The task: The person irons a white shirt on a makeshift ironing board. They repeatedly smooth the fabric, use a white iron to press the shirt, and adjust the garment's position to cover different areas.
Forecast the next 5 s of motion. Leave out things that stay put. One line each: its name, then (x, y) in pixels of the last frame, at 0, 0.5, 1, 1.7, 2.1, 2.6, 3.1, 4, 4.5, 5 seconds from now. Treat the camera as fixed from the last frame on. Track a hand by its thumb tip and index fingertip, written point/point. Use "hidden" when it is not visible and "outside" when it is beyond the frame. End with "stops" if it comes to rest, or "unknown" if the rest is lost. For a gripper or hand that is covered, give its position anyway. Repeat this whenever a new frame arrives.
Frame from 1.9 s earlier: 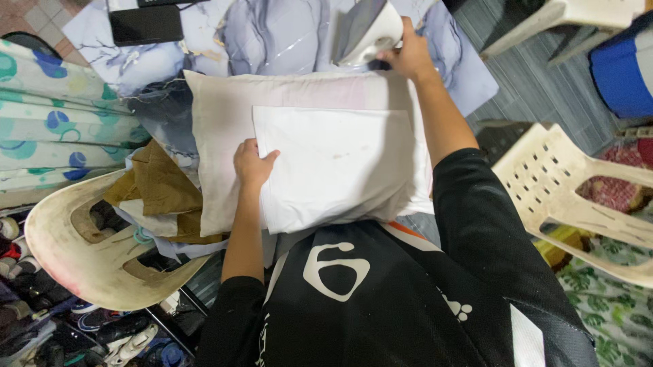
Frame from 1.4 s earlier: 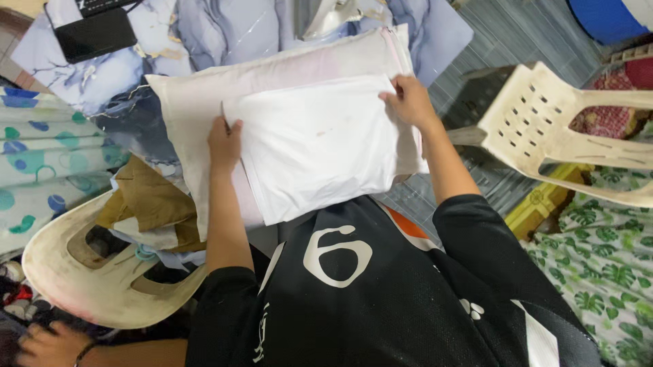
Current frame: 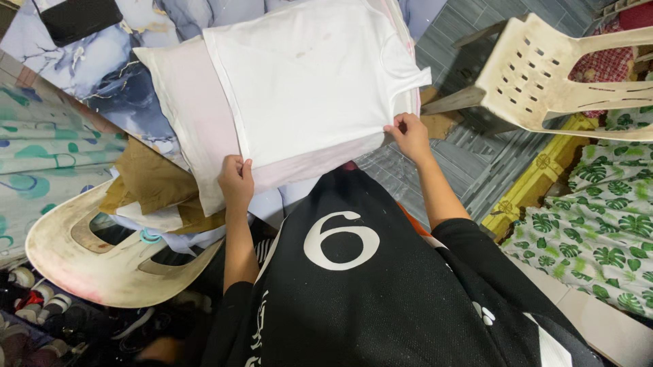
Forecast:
white clothes iron: outside outside outside (326, 39) (303, 105) (284, 98) (284, 94) (404, 80) (307, 75) (318, 41)
white sleeveless shirt: (311, 80) (305, 85) (297, 84) (301, 75) (305, 75) stops
left hand: (249, 160)/(243, 162) (233, 132)/(213, 131) (232, 121)/(211, 120) (241, 141)/(230, 145) (237, 139)/(233, 139) (241, 152)/(238, 149) (240, 153)/(237, 149) (224, 148)/(213, 137) (247, 99)/(229, 74) (241, 96)/(231, 71)
right hand: (386, 128)/(397, 124) (370, 21)/outside outside (322, 68)/(318, 26) (303, 145)/(292, 123) (279, 128)/(273, 106) (278, 122)/(273, 98) (406, 106)/(402, 105) (306, 99)/(313, 98) (317, 61)/(324, 60)

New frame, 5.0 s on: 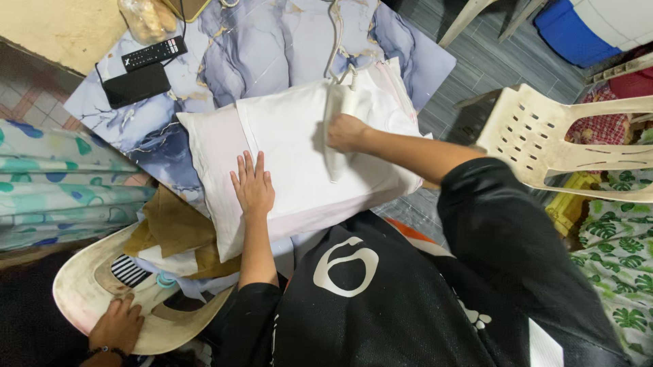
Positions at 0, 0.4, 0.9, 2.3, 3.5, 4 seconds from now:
white clothes iron: (339, 127) (339, 131) (303, 118) (320, 170) (390, 137) (375, 161)
left hand: (268, 174)/(261, 152) (264, 173)/(253, 154) (271, 196)/(259, 191) (268, 219)/(264, 222) (283, 174)/(270, 152) (279, 175)/(266, 154)
right hand: (337, 143)/(343, 142) (338, 147)/(343, 148) (302, 126)/(303, 107) (316, 187)/(317, 170) (379, 154)/(389, 134) (371, 184)/(368, 165)

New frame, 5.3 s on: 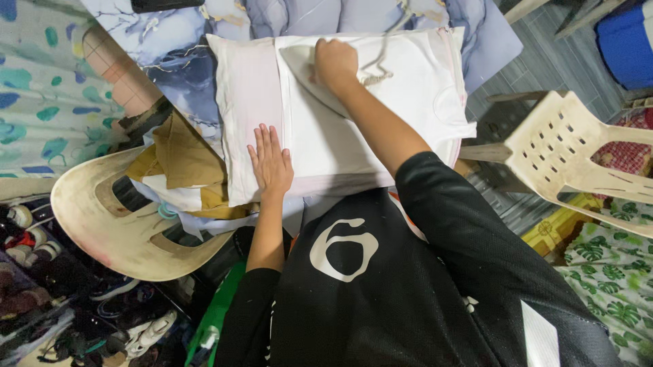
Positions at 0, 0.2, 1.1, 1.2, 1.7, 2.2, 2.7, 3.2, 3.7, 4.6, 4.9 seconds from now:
white clothes iron: (320, 77) (330, 97) (365, 108) (339, 114) (336, 69) (419, 75) (357, 106) (345, 113) (342, 121) (420, 147) (400, 144)
white sleeveless shirt: (367, 106) (367, 106) (364, 101) (360, 102) (352, 107) (348, 108) (353, 100) (351, 103) (351, 109) (344, 107) (353, 106)
left hand: (287, 150)/(270, 127) (286, 150)/(271, 128) (283, 133)/(271, 133) (283, 144)/(269, 139) (274, 152)/(266, 153) (275, 149)/(268, 151) (274, 138)/(270, 142) (274, 141)/(268, 144) (274, 144)/(269, 146) (277, 148)/(266, 148) (301, 136)/(284, 112)
right hand: (317, 73)/(327, 48) (328, 96)/(334, 77) (359, 119)/(370, 99) (333, 122)/(342, 102) (326, 65)/(339, 40) (406, 76)/(430, 53) (353, 121)/(352, 102) (341, 126)/(343, 108) (334, 134)/(339, 116) (412, 163)/(407, 159) (395, 157)/(382, 146)

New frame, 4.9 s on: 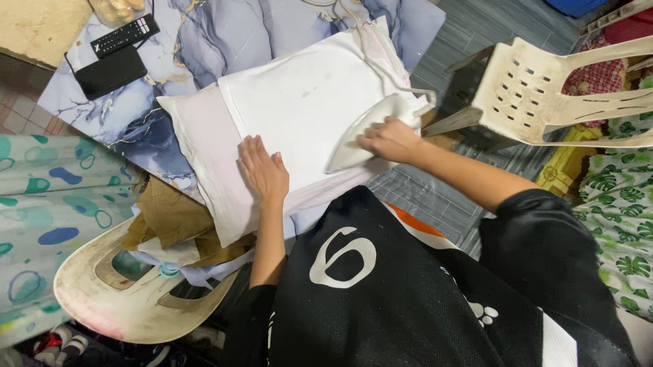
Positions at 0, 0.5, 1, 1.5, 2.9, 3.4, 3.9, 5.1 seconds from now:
white clothes iron: (371, 133) (320, 123) (300, 128) (276, 77) (393, 25) outside outside hidden
white sleeveless shirt: (311, 110) (311, 110) (311, 110) (311, 110) (311, 110) (311, 110) (324, 109) (311, 67)
left hand: (277, 154)/(254, 137) (262, 179)/(248, 162) (262, 179)/(247, 164) (268, 184)/(254, 170) (270, 160)/(252, 147) (331, 115)/(319, 91) (245, 81)/(222, 79) (194, 120)/(195, 110)
right hand: (370, 146)/(355, 140) (317, 139)/(315, 121) (299, 142)/(296, 122) (273, 83)/(271, 53) (382, 27)/outside outside outside unknown

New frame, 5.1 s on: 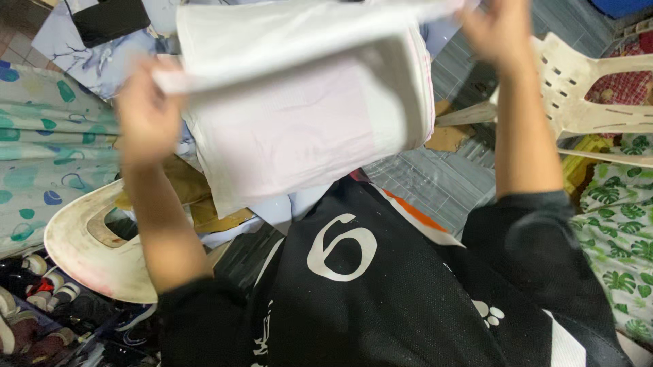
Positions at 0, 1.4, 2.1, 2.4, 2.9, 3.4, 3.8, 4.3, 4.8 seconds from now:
white sleeveless shirt: (311, 43) (312, 105) (313, 100) (313, 95) (316, 97) (312, 96) (311, 95) (302, 88) (301, 77)
left hand: (178, 90)/(179, 78) (220, 116)/(213, 121) (267, 183)/(246, 182) (260, 179)/(254, 182) (255, 170)/(245, 173) (229, 115)/(225, 119) (213, 114)/(212, 117) (210, 76)/(205, 95) (197, 41)/(189, 46)

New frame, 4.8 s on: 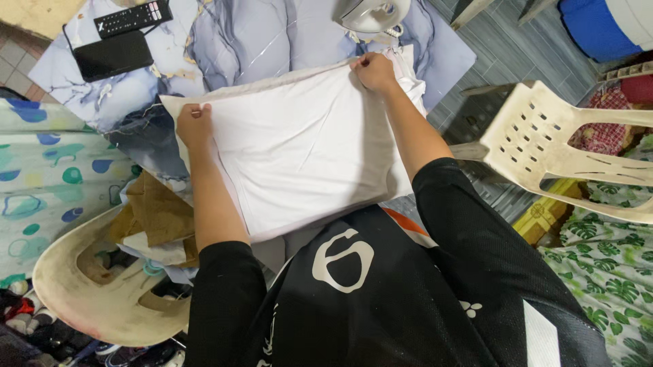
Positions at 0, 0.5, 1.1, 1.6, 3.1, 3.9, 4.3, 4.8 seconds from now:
white clothes iron: (373, 13) (373, 13) (373, 13) (360, 9) (317, 60) (266, 100) (278, 95) (254, 95)
white sleeveless shirt: (309, 146) (312, 137) (310, 144) (295, 149) stops
left hand: (209, 106)/(201, 110) (206, 94)/(202, 99) (238, 126)/(214, 108) (218, 153)/(195, 141) (222, 159)/(206, 157) (219, 159)/(216, 162) stops
right hand: (353, 65)/(360, 66) (360, 58)/(364, 61) (360, 79)/(372, 55) outside (296, 68)/(304, 44) (251, 111)/(259, 83) (264, 109)/(271, 82) (229, 95)/(245, 73)

